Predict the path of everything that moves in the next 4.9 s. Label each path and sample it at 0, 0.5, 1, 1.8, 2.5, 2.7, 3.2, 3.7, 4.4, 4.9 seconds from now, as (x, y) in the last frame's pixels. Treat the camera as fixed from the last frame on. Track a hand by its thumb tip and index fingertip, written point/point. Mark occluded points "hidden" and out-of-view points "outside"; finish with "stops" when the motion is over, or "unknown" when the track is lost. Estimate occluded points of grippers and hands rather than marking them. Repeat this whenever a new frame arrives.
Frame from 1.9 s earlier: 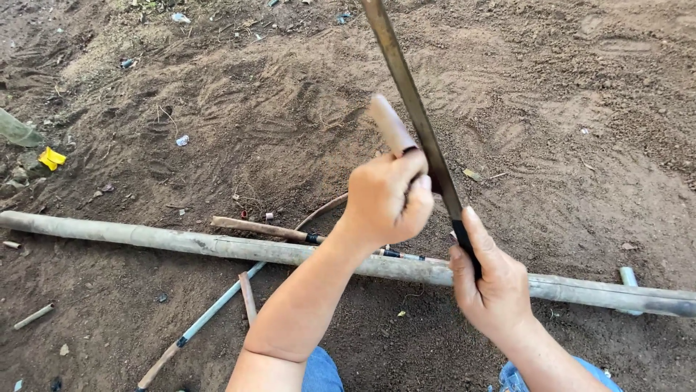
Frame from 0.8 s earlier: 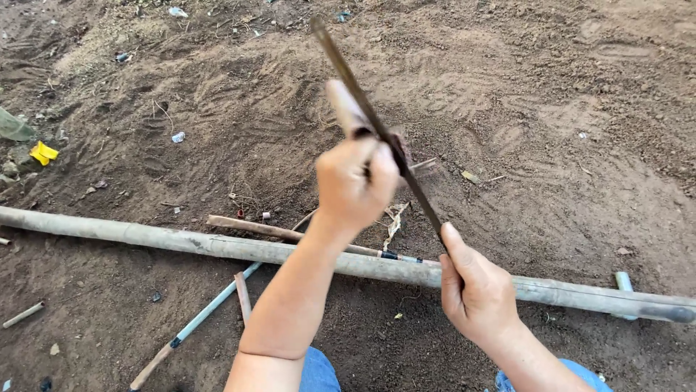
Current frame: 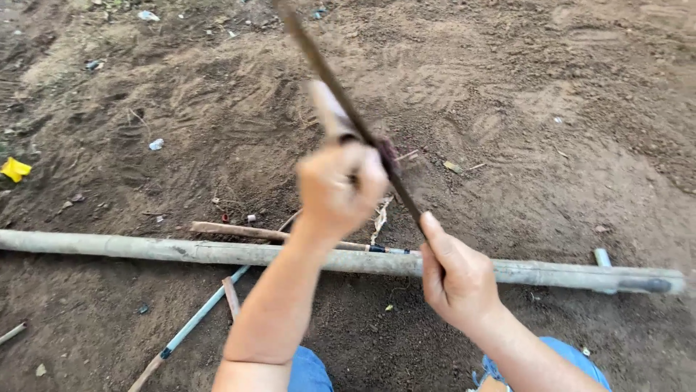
long saw blade with black taped handle: (363, 131) (377, 132) (385, 136) (419, 141) (412, 125) (413, 126) (416, 128) (394, 132) (393, 128) (368, 140)
curled maroon sandpaper: (350, 134) (362, 135) (350, 123) (299, 94) (382, 136) (390, 141) (396, 145) (368, 137) (359, 137) (309, 122)
left hand: (374, 156)/(377, 176) (390, 152)/(384, 181) (346, 127)/(347, 164) (311, 99)/(322, 116) (403, 174)/(410, 165) (410, 183)/(417, 177) (428, 170)/(420, 190) (407, 146)/(402, 175) (408, 157)/(406, 170) (362, 133)/(359, 148)
right hand: (431, 248)/(425, 216) (436, 248)/(431, 211) (435, 254)/(435, 213) (443, 266)/(468, 206) (445, 239)/(452, 197) (447, 235)/(452, 191) (444, 236)/(450, 189) (439, 249)/(438, 197) (436, 250)/(441, 200) (424, 259)/(427, 213)

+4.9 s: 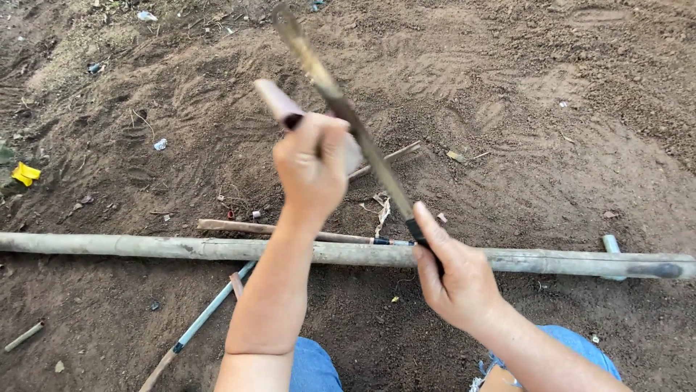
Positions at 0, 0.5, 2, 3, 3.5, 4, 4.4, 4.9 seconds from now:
long saw blade with black taped handle: (359, 133) (355, 131) (382, 124) (359, 149) (358, 149) (369, 144) (356, 159) (356, 161)
curled maroon sandpaper: (298, 118) (297, 115) (338, 134) (266, 117) (263, 115) (292, 118) (263, 116) (255, 114)
left hand: (351, 127)/(349, 142) (343, 123)/(348, 138) (390, 145)/(387, 167) (322, 117)/(322, 144) (317, 118)/(318, 144) (346, 127)/(343, 146) (313, 118)/(314, 148) (286, 114)/(298, 140)
right hand: (419, 250)/(420, 204) (422, 248)/(418, 204) (432, 244)/(435, 198) (421, 257)/(418, 217) (421, 257)/(417, 216) (424, 255)/(421, 211) (416, 260)/(409, 219) (416, 261)/(410, 219)

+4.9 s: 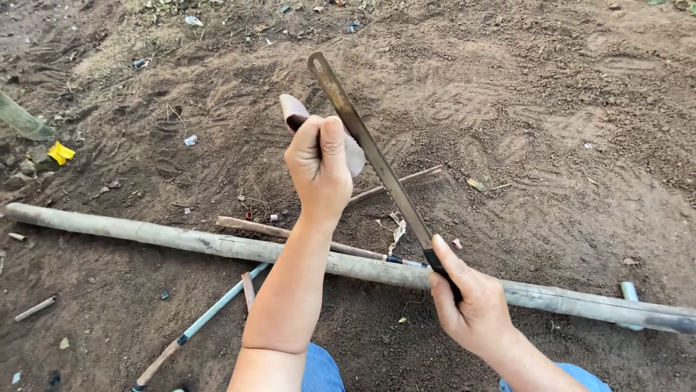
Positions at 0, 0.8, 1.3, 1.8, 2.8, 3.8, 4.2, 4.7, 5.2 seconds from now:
long saw blade with black taped handle: (387, 174) (418, 150) (421, 138) (402, 160) (411, 154) (428, 136) (431, 138) (451, 137) (442, 128)
curled maroon sandpaper: (304, 120) (384, 145) (406, 163) (366, 146) (384, 147) (397, 140) (397, 141) (410, 153) (424, 167)
left hand: (334, 123)/(340, 148) (402, 159)/(406, 179) (436, 193)/(431, 201) (400, 161)/(391, 187) (407, 170)/(409, 193) (413, 157)/(407, 170) (401, 154)/(401, 165) (423, 180)/(418, 185) (442, 200)/(438, 198)
right hand: (437, 279)/(436, 237) (450, 269)/(460, 224) (456, 263)/(465, 219) (449, 264)/(447, 225) (452, 264)/(452, 225) (453, 267)/(472, 223) (457, 268)/(480, 223) (466, 261)/(480, 220) (473, 256)/(471, 215)

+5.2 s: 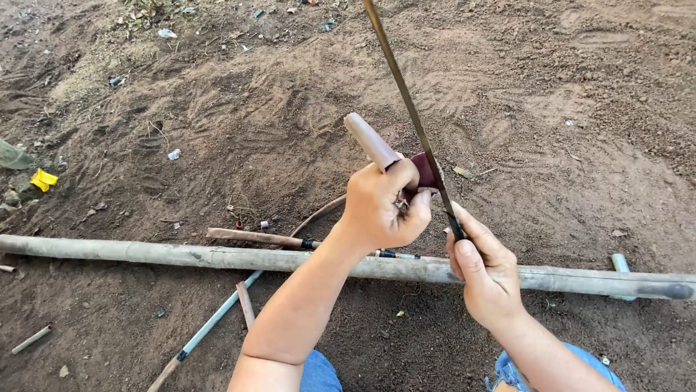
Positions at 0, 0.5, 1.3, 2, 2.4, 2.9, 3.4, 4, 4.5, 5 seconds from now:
long saw blade with black taped handle: (416, 122) (400, 117) (384, 129) (423, 129) (408, 129) (410, 125) (392, 128) (450, 128) (431, 126) (418, 124)
curled maroon sandpaper: (399, 162) (405, 162) (376, 139) (388, 144) (384, 149) (399, 157) (405, 159) (413, 159) (395, 150) (391, 150)
left hand: (419, 193)/(415, 192) (423, 192)/(418, 197) (383, 143)/(398, 156) (396, 154)/(398, 171) (406, 168)/(398, 183) (416, 183)/(414, 188) (408, 193)/(407, 198) (438, 195)/(437, 187) (414, 178)/(415, 178) (415, 179)/(415, 180)
right hand: (457, 247)/(453, 206) (456, 246)/(451, 210) (450, 252)/(437, 217) (467, 248)/(452, 213) (457, 246)/(447, 211) (459, 244)/(451, 207) (459, 244)/(450, 205) (474, 234)/(457, 205) (452, 248)/(466, 198) (449, 244)/(457, 198)

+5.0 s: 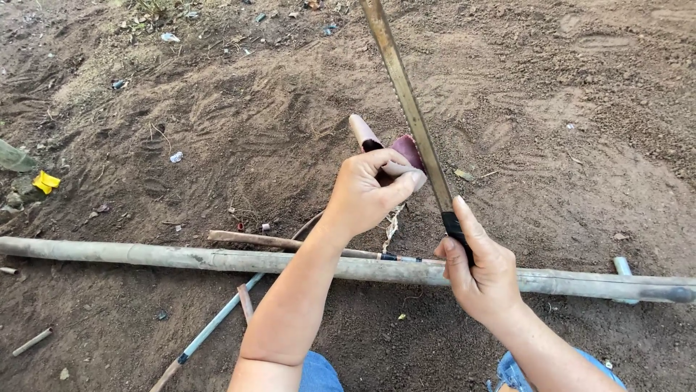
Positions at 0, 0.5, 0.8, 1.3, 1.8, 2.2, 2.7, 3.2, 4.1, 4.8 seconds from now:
long saw blade with black taped handle: (418, 126) (415, 129) (400, 143) (395, 145) (389, 152) (388, 155) (392, 148) (400, 149) (396, 153) (381, 146)
curled maroon sandpaper: (391, 151) (391, 151) (352, 134) (348, 132) (337, 130) (341, 133) (345, 128) (344, 127) (334, 129) (332, 129)
left hand: (415, 181)/(415, 182) (394, 171)/(396, 172) (377, 162)/(378, 161) (377, 158)/(378, 157) (370, 152)/(370, 156) (369, 160)/(372, 162) (374, 153)/(372, 154) (372, 155)/(374, 159) (372, 160)/(360, 173) (367, 157)/(361, 165)
right hand: (448, 245)/(457, 200) (445, 245)/(450, 202) (441, 246)/(444, 206) (441, 248)/(441, 209) (439, 248)/(437, 213) (440, 247)/(436, 212) (446, 252)/(446, 215) (452, 252)/(451, 215) (445, 258)/(445, 216) (435, 256)/(435, 220)

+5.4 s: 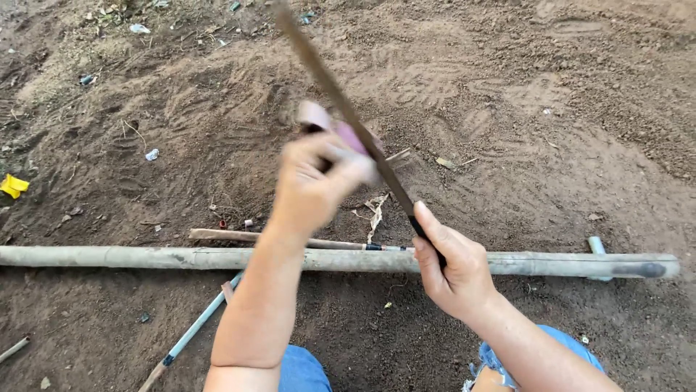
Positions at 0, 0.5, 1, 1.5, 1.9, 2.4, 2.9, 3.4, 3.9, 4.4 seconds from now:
long saw blade with black taped handle: (363, 133) (382, 124) (355, 132) (392, 126) (397, 124) (409, 122) (415, 120) (374, 124) (369, 125) (408, 121)
curled maroon sandpaper: (336, 133) (369, 153) (324, 128) (341, 127) (349, 130) (382, 151) (391, 157) (345, 125) (343, 127) (383, 150)
left hand: (370, 164)/(367, 175) (394, 183)/(393, 190) (345, 157)/(338, 163) (356, 151)/(354, 158) (368, 157)/(359, 164) (401, 179)/(398, 190) (414, 190)/(419, 190) (379, 157)/(379, 164) (370, 156)/(367, 166) (410, 184)/(408, 193)
right hand: (421, 241)/(417, 204) (426, 237)/(425, 197) (419, 244)/(415, 207) (426, 246)/(436, 197) (429, 241)/(446, 193) (439, 230)/(445, 188) (436, 229)/(443, 183) (430, 237)/(427, 198) (429, 240)/(426, 201) (440, 231)/(444, 186)

